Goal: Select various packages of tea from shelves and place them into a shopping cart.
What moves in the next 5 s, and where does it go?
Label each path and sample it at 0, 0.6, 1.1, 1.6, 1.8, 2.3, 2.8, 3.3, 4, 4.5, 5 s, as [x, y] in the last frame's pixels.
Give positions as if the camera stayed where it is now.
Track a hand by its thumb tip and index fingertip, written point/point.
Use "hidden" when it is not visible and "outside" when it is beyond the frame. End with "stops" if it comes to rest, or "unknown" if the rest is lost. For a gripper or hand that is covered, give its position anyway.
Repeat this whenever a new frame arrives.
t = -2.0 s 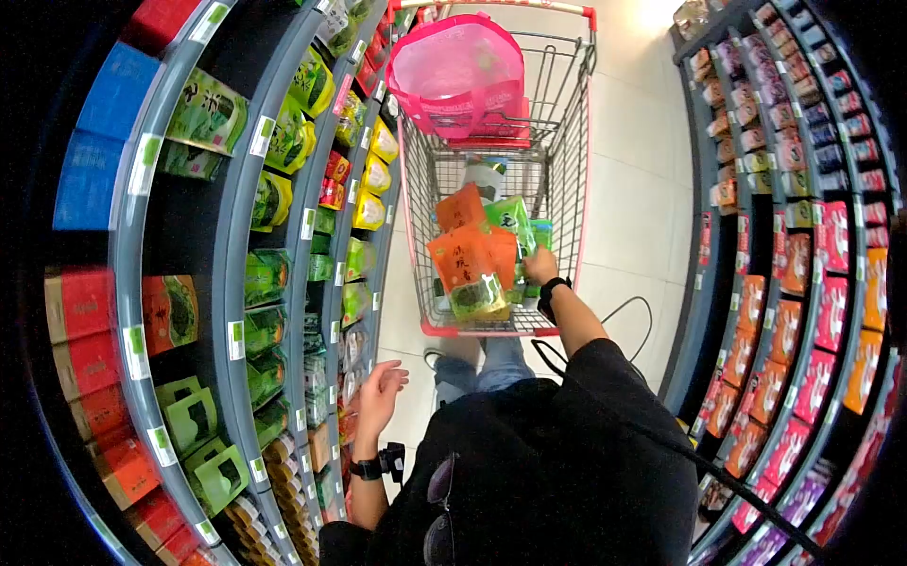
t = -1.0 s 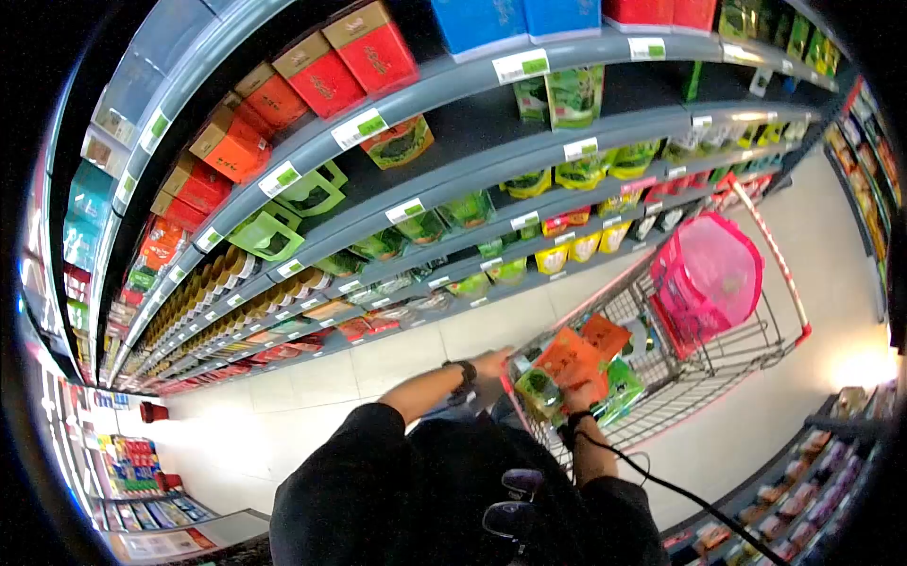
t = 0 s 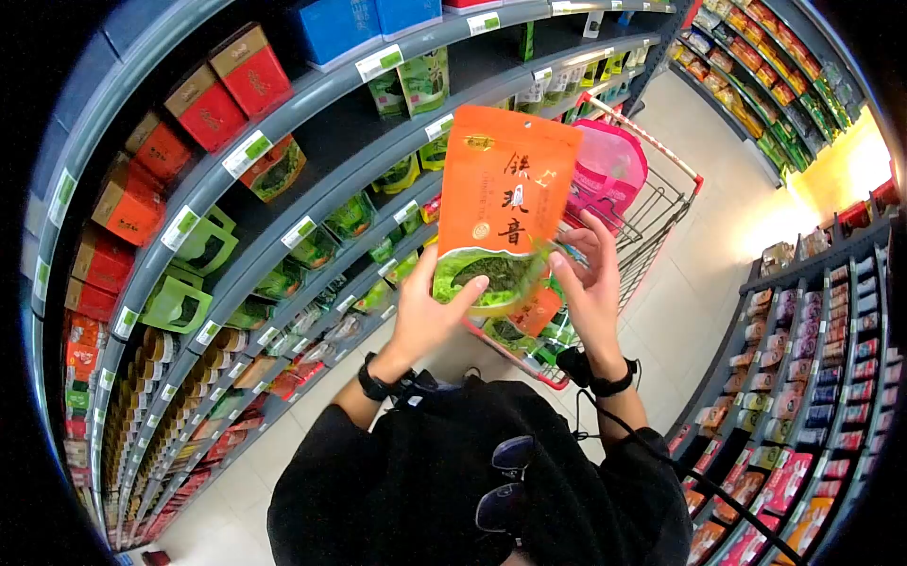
orange tea pouch: [503, 209] [528, 252] [512, 255] [511, 239] [518, 238] [533, 234] [520, 225] [299, 289] [269, 198] [264, 210] [267, 210]
left hand: [483, 284]/[464, 240] [449, 350]/[432, 284] [439, 357]/[417, 290] [439, 342]/[416, 277] [446, 338]/[423, 274] [462, 334]/[441, 271] [452, 321]/[436, 258] [328, 309]/[321, 286] [246, 203]/[238, 197] [230, 225]/[228, 220] [238, 226]/[232, 218]
right hand: [551, 262]/[586, 215] [525, 305]/[523, 257] [510, 308]/[510, 257] [509, 293]/[505, 246] [516, 292]/[511, 246] [534, 287]/[523, 247] [525, 261]/[516, 233] [345, 345]/[319, 288] [275, 186]/[276, 156] [309, 132]/[309, 119] [305, 137]/[303, 123]

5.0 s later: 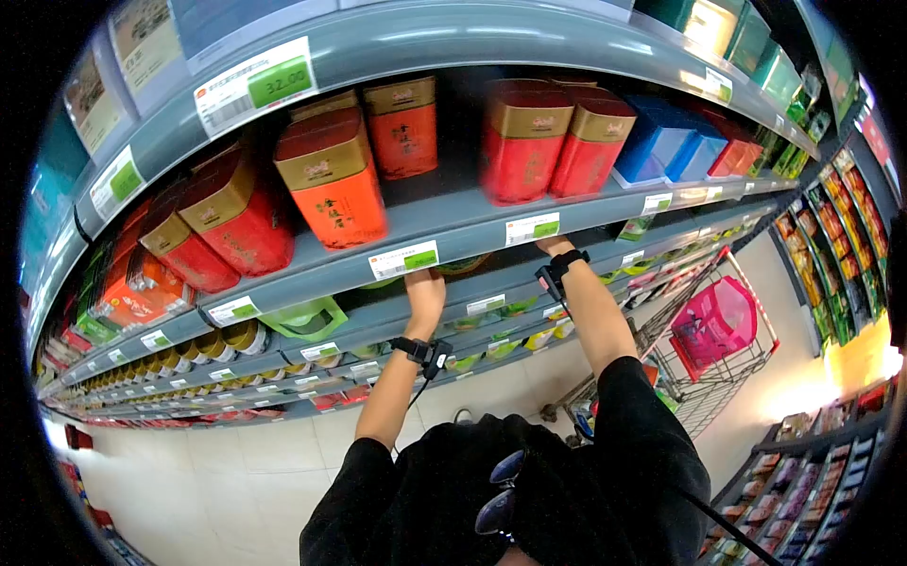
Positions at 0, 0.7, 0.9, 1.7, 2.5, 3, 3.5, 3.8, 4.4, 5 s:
orange tea pouch: [641, 411] [641, 411] [641, 411] [625, 414] [693, 347] [621, 347] [580, 344] [573, 343] [506, 340] [458, 283]
left hand: [429, 268]/[427, 256] [504, 317]/[503, 294] [579, 362]/[583, 355] [623, 404]/[624, 401] [702, 388]/[698, 365] [622, 407]/[615, 372] [575, 409]/[568, 369] [568, 408]/[560, 365] [521, 367]/[513, 349] [441, 288]/[420, 272]
right hand: [531, 211]/[532, 195] [569, 282]/[569, 250] [654, 357]/[656, 338] [640, 419]/[641, 422] [732, 366]/[750, 336] [642, 390]/[647, 338] [600, 390]/[609, 338] [592, 387]/[599, 335] [535, 410]/[532, 372] [473, 288]/[481, 252]

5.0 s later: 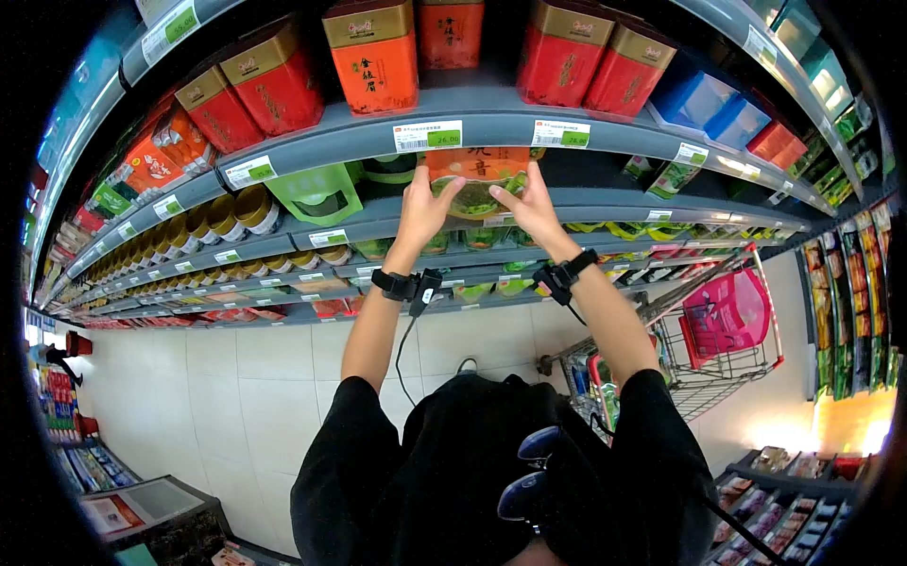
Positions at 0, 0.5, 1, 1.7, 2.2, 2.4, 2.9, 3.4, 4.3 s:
orange tea pouch: [656, 347] [656, 347] [656, 347] [658, 345] [677, 345] [721, 348] [742, 313] [752, 308] [658, 243]
wire shopping cart with red trim: [680, 347] [680, 347] [680, 347] [688, 365] [696, 363] [702, 363] [715, 362] stops
left hand: [460, 180]/[442, 163] [454, 182]/[438, 168] [569, 284]/[574, 275] [633, 352]/[641, 340] [641, 348]/[650, 336] [654, 346]/[670, 322] [743, 324]/[738, 308] unknown
right hand: [492, 187]/[506, 155] [494, 191]/[513, 165] [663, 314]/[670, 301] [661, 355]/[664, 357] [675, 360]/[675, 362] [717, 358]/[719, 357] [734, 372]/[744, 358] [756, 345]/[754, 314] [677, 268]/[689, 231]

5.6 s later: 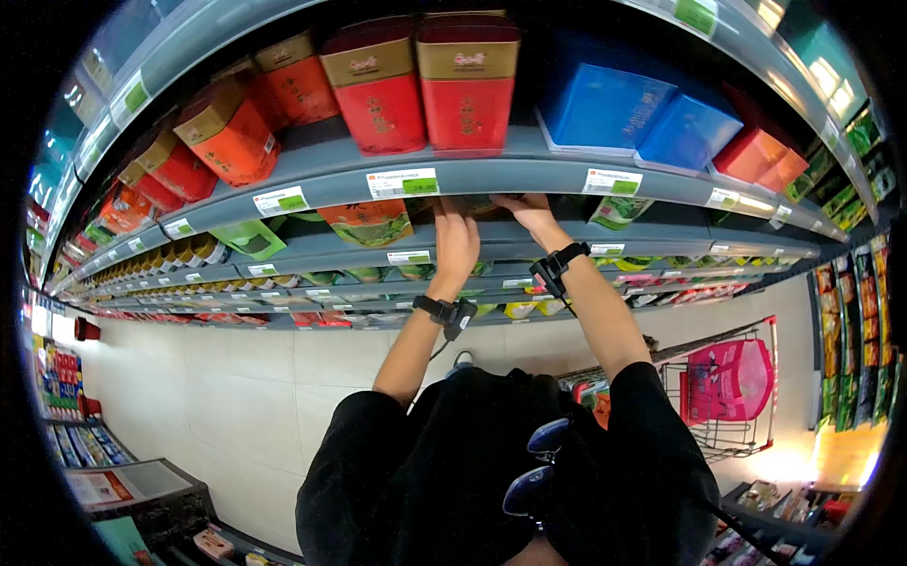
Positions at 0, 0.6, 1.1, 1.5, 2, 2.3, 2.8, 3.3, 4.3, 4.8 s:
orange tea pouch: [479, 205] [513, 193] stops
orange tea pouch: [599, 408] [599, 408] [605, 418] [676, 423] [707, 373] [675, 350] [599, 320] [506, 242] [471, 218] [478, 214]
left hand: [467, 219]/[442, 190] [628, 393]/[636, 388] [610, 442]/[617, 427] [661, 449]/[669, 425] [699, 412]/[705, 398] [641, 410]/[652, 388] [542, 395]/[553, 354] [469, 263]/[450, 229] [455, 256]/[421, 222] [535, 333]/[547, 314]
right hand: [493, 199]/[497, 182] [663, 401]/[663, 394] [632, 434]/[636, 436] [709, 436]/[708, 427] [741, 426]/[759, 406] [673, 425]/[688, 387] [530, 371]/[557, 327] [509, 258]/[529, 223] [500, 233]/[520, 206] [625, 355]/[636, 340]

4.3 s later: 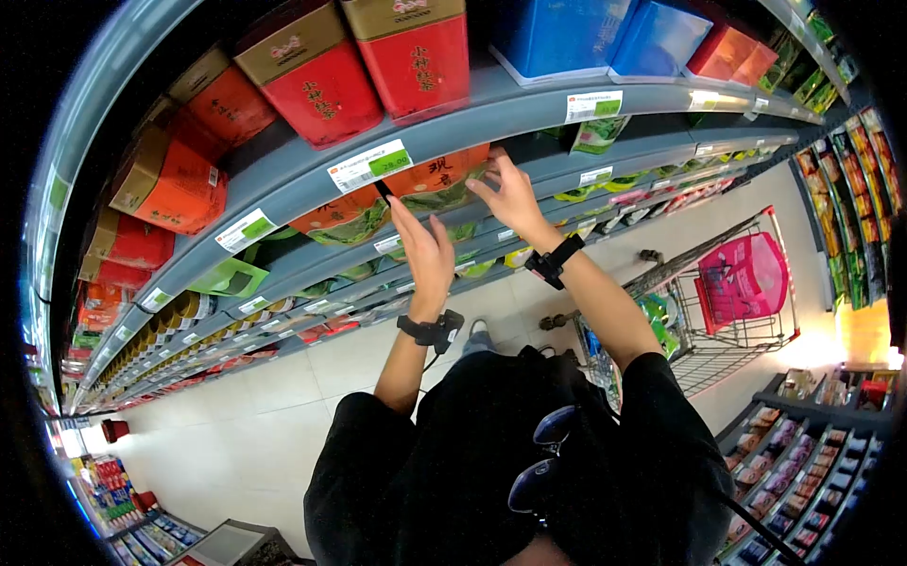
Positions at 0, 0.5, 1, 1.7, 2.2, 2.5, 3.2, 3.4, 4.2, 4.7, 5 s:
green tea pouch: [654, 352] [654, 352] [645, 351] [681, 344] [746, 317] [718, 269] [689, 250] [699, 253] [589, 234] [567, 213] [569, 186]
wire shopping cart with red trim: [694, 311] [694, 311] [683, 329] [688, 333] [736, 339] [738, 348] stops
left hand: [435, 218]/[391, 196] [537, 269]/[542, 247] [626, 315]/[638, 294] [663, 306]/[676, 288] [752, 298]/[749, 288] [732, 285]/[722, 244] [708, 290]/[698, 248] [723, 293]/[714, 253] [622, 259]/[606, 247] [589, 239]/[568, 228] [585, 205]/[553, 181]
right hand: [472, 182]/[483, 151] [630, 266]/[637, 249] [655, 365]/[673, 361] [686, 350]/[703, 351] [766, 341]/[755, 325] [740, 309]/[721, 285] [724, 296]/[719, 260] [733, 298]/[727, 263] [735, 222]/[716, 205] [799, 294]/[778, 275] [751, 243]/[742, 224]

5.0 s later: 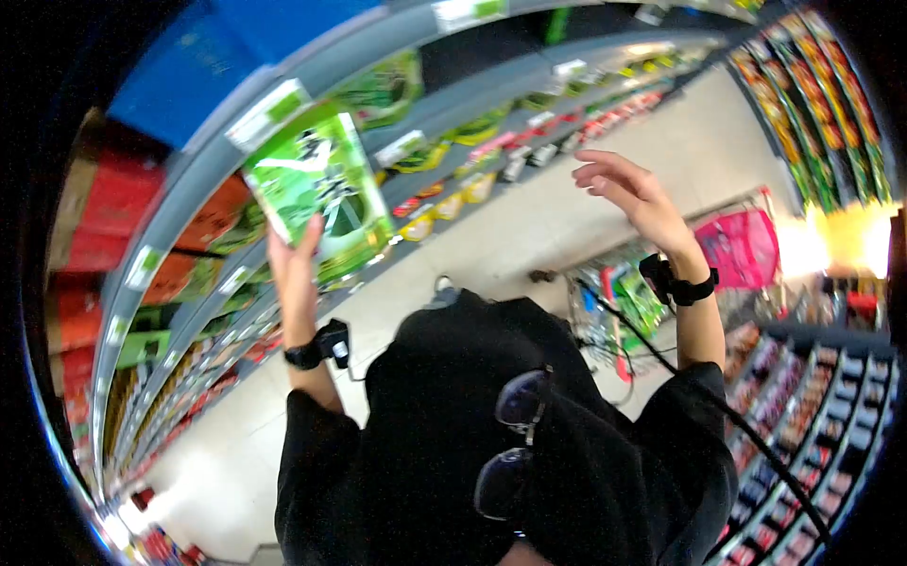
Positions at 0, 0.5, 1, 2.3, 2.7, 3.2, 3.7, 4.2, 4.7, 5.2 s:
green tea pouch: [320, 191] [292, 171] [299, 156] [301, 141] stops
green tea pouch: [542, 279] [542, 279] [542, 279] [542, 279] [623, 295] [595, 294] [639, 280] [600, 176] [565, 174] [529, 145]
left hand: [317, 216]/[293, 198] [282, 176]/[265, 167] [290, 159]/[257, 157] [488, 204]/[498, 184] [626, 273]/[630, 270] [659, 276]/[658, 273] [691, 281]/[693, 272] [732, 268]/[726, 228] [676, 221]/[661, 189] [647, 184]/[605, 138]
right hand: [594, 184]/[576, 159] [324, 165]/[325, 128] [329, 144]/[329, 113] [589, 201]/[587, 189] [651, 301]/[646, 306] [638, 301]/[635, 303] [703, 294]/[701, 299] [753, 269]/[762, 255] [707, 256]/[728, 218] [646, 233]/[651, 179]

